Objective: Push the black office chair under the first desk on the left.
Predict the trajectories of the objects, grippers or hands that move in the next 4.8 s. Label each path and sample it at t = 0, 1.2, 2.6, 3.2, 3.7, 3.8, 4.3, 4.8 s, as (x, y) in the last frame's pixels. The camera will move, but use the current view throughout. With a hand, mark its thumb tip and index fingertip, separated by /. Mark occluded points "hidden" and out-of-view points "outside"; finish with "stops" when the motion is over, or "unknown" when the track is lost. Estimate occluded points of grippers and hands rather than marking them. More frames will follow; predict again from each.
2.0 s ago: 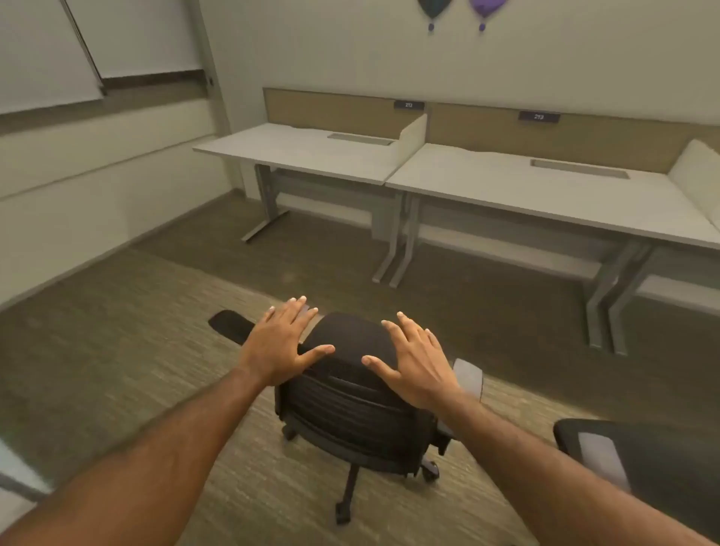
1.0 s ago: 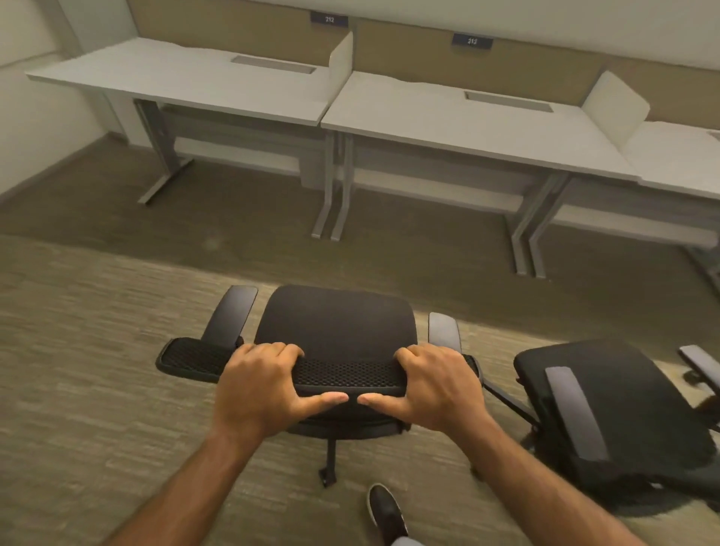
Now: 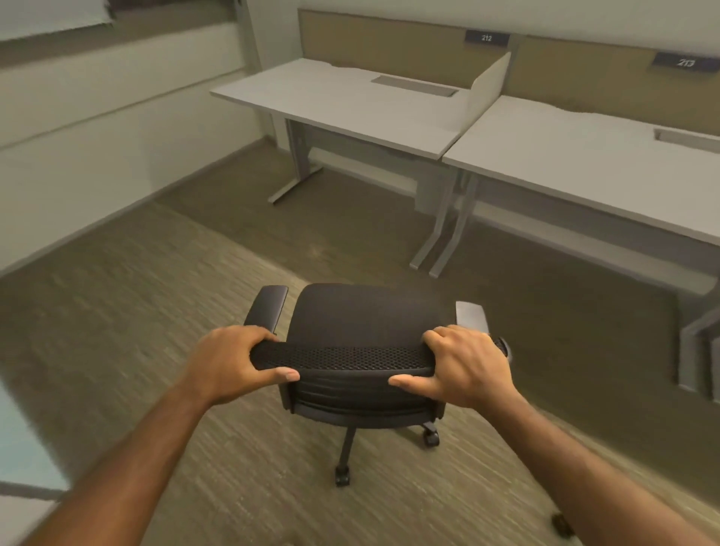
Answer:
black mesh office chair: (362, 362) (290, 222) (262, 170) (259, 170) (263, 175) (265, 177) (275, 176) (275, 176)
left hand: (298, 370)/(280, 344) (229, 156)/(227, 162) (194, 84)/(201, 93) (187, 75)/(195, 84) (179, 73)/(191, 82) (179, 73)/(190, 82) (193, 99)/(200, 86) (248, 139)/(269, 128)
right hand: (391, 376)/(440, 359) (278, 164)/(307, 168) (206, 88)/(230, 98) (197, 79)/(220, 90) (189, 79)/(213, 92) (190, 80)/(214, 93) (207, 102)/(228, 89) (255, 157)/(284, 149)

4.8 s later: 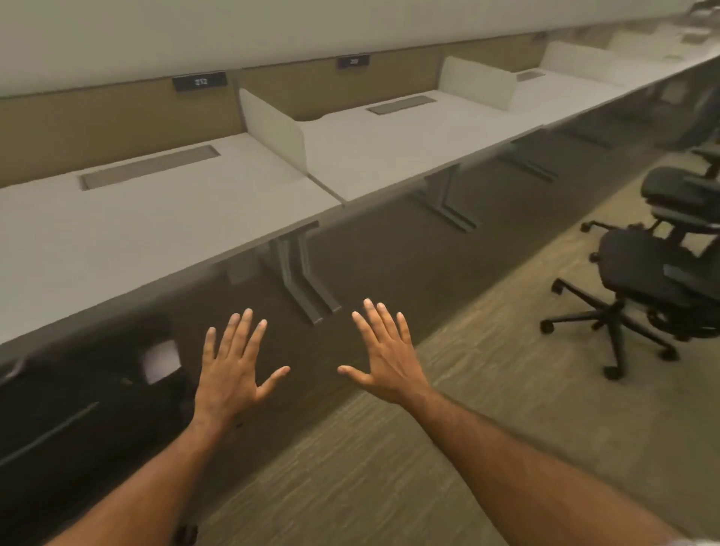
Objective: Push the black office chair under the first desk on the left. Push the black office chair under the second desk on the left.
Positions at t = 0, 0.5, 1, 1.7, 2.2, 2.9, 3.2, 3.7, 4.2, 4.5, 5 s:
black mesh office chair: (658, 276) (658, 276) (658, 276) (658, 276) (658, 276) (658, 276) (658, 276) (658, 276) (658, 276) outside outside
left hand: (284, 367)/(260, 326) (498, 349)/(484, 309) (611, 334)/(608, 302) outside outside outside outside outside outside outside outside
right hand: (339, 368)/(357, 314) (534, 373)/(569, 337) (653, 362)/(701, 346) outside outside outside outside outside outside outside outside

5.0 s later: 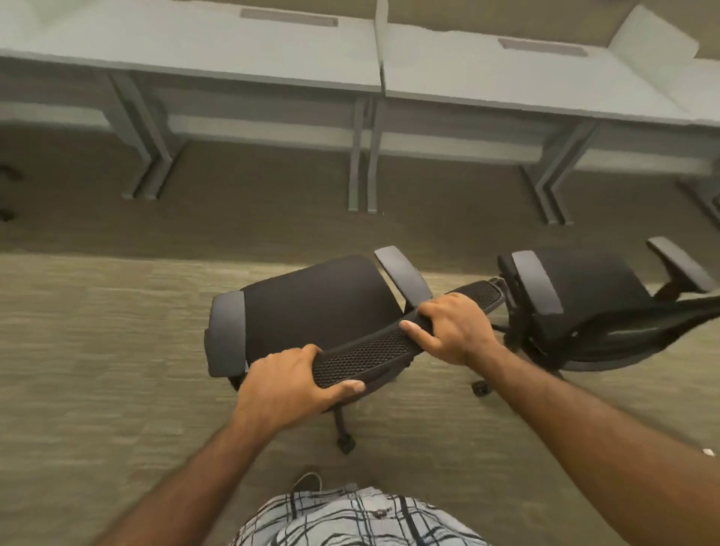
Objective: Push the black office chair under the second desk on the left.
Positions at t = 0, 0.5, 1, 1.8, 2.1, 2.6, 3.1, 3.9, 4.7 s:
black mesh office chair: (338, 332) (323, 329) (285, 279) (232, 204) (217, 182) (184, 149) (140, 121) (114, 94) (68, 83)
left hand: (362, 384)/(322, 354) (318, 346)/(284, 323) (260, 261)/(240, 251) (175, 155)/(168, 158) (156, 119)/(145, 136) (103, 86)/(101, 103) (54, 58)/(57, 74) (22, 30)/(29, 49) (12, 32)/(18, 49)
right hand: (401, 318)/(428, 326) (361, 297)/(397, 302) (300, 235)/(332, 238) (236, 151)/(269, 146) (211, 120)/(243, 120) (156, 84)/(193, 94) (96, 59)/(135, 71) (57, 42)/(102, 62) (43, 46)/(84, 59)

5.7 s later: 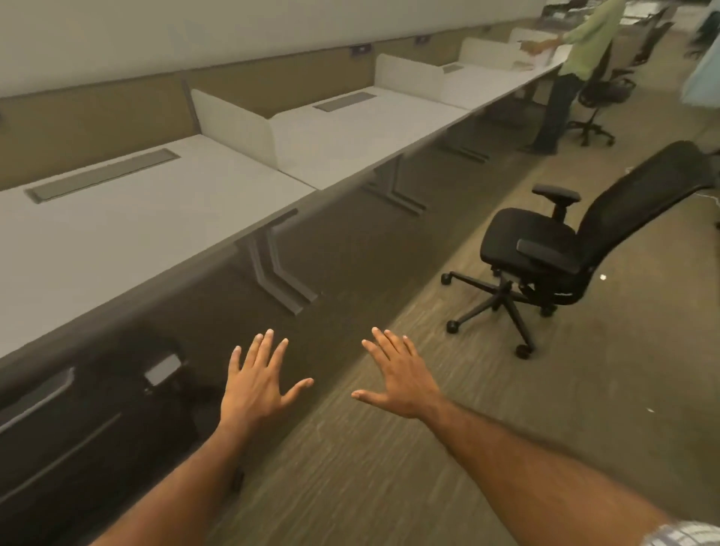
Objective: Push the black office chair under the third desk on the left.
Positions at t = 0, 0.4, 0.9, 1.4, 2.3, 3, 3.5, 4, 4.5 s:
black mesh office chair: (557, 248) (557, 248) (557, 248) (557, 248) (557, 248) (557, 248) (573, 242) (570, 231) (538, 214)
left hand: (318, 376)/(290, 342) (488, 368)/(456, 331) (623, 347)/(595, 318) (717, 306)/(689, 284) outside outside/(680, 171) outside/(683, 189) (698, 165)/(664, 180) (638, 156)/(602, 173)
right hand: (361, 391)/(373, 339) (536, 396)/(553, 355) (666, 384)/(695, 367) outside outside (704, 147)/(678, 139) (704, 153)/(678, 164) (671, 144)/(654, 154) (617, 137)/(604, 147)

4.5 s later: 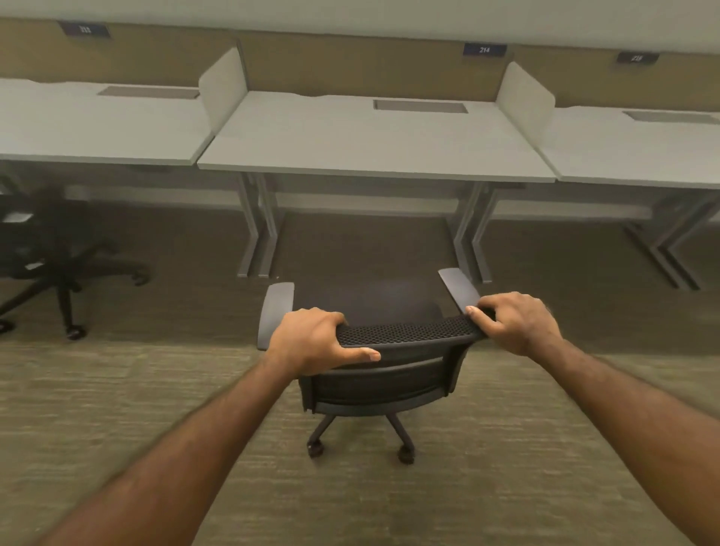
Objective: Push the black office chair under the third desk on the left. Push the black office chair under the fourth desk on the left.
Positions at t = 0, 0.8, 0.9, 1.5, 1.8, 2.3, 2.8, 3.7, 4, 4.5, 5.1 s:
black mesh office chair: (377, 347) (347, 277) (343, 274) (318, 254) (309, 249) (305, 248) (280, 206) (280, 206) (280, 206) hidden hidden
left hand: (380, 354)/(341, 334) (346, 207)/(321, 214) (337, 199)/(314, 206) (278, 161)/(268, 172) (254, 152)/(251, 160) (244, 151)/(242, 157) (230, 142)/(217, 134) outside outside outside outside
right hand: (470, 306)/(479, 316) (400, 190)/(409, 204) (391, 183)/(402, 198) (335, 152)/(346, 168) (313, 144)/(326, 160) (305, 147)/(318, 166) (300, 146)/(309, 130) (59, 190)/(46, 151) outside outside outside

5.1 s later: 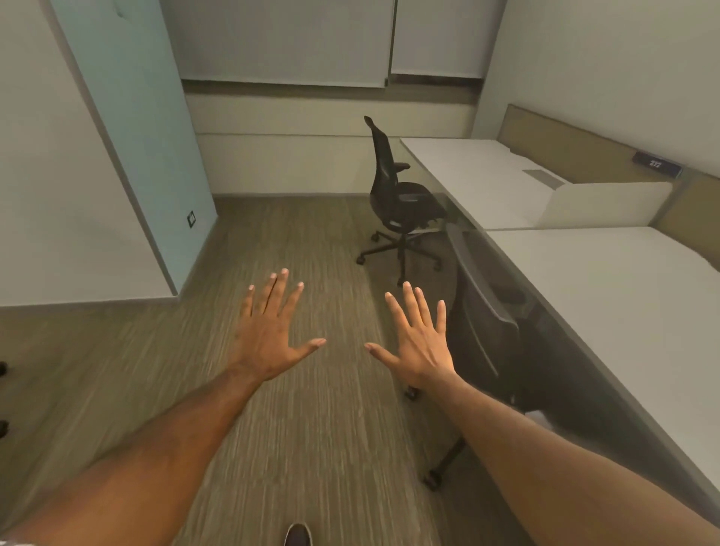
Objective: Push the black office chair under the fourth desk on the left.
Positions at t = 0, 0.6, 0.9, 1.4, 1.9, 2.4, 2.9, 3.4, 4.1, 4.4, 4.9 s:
black mesh office chair: (399, 203) (399, 203) (399, 203) (399, 203) (399, 203) (399, 203) (399, 203) (395, 206) (393, 209) (395, 212) (406, 219)
left hand: (323, 333)/(294, 278) (295, 213)/(284, 185) (297, 187)/(289, 168) (306, 152)/(303, 143) (308, 131)/(310, 131) (334, 123)/(336, 112) (358, 122)/(364, 115) (363, 120)/(371, 127) (364, 121)/(371, 127) (365, 122)/(374, 128) (378, 125)/(388, 132)
right hand: (364, 338)/(388, 290) (338, 219)/(356, 204) (337, 205)/(353, 193) (343, 164)/(357, 158) (338, 148)/(354, 144) (352, 125)/(367, 124) (364, 122)/(381, 132) (365, 121)/(374, 132) (365, 123)/(372, 132) (365, 124)/(370, 133) (378, 127)/(384, 137)

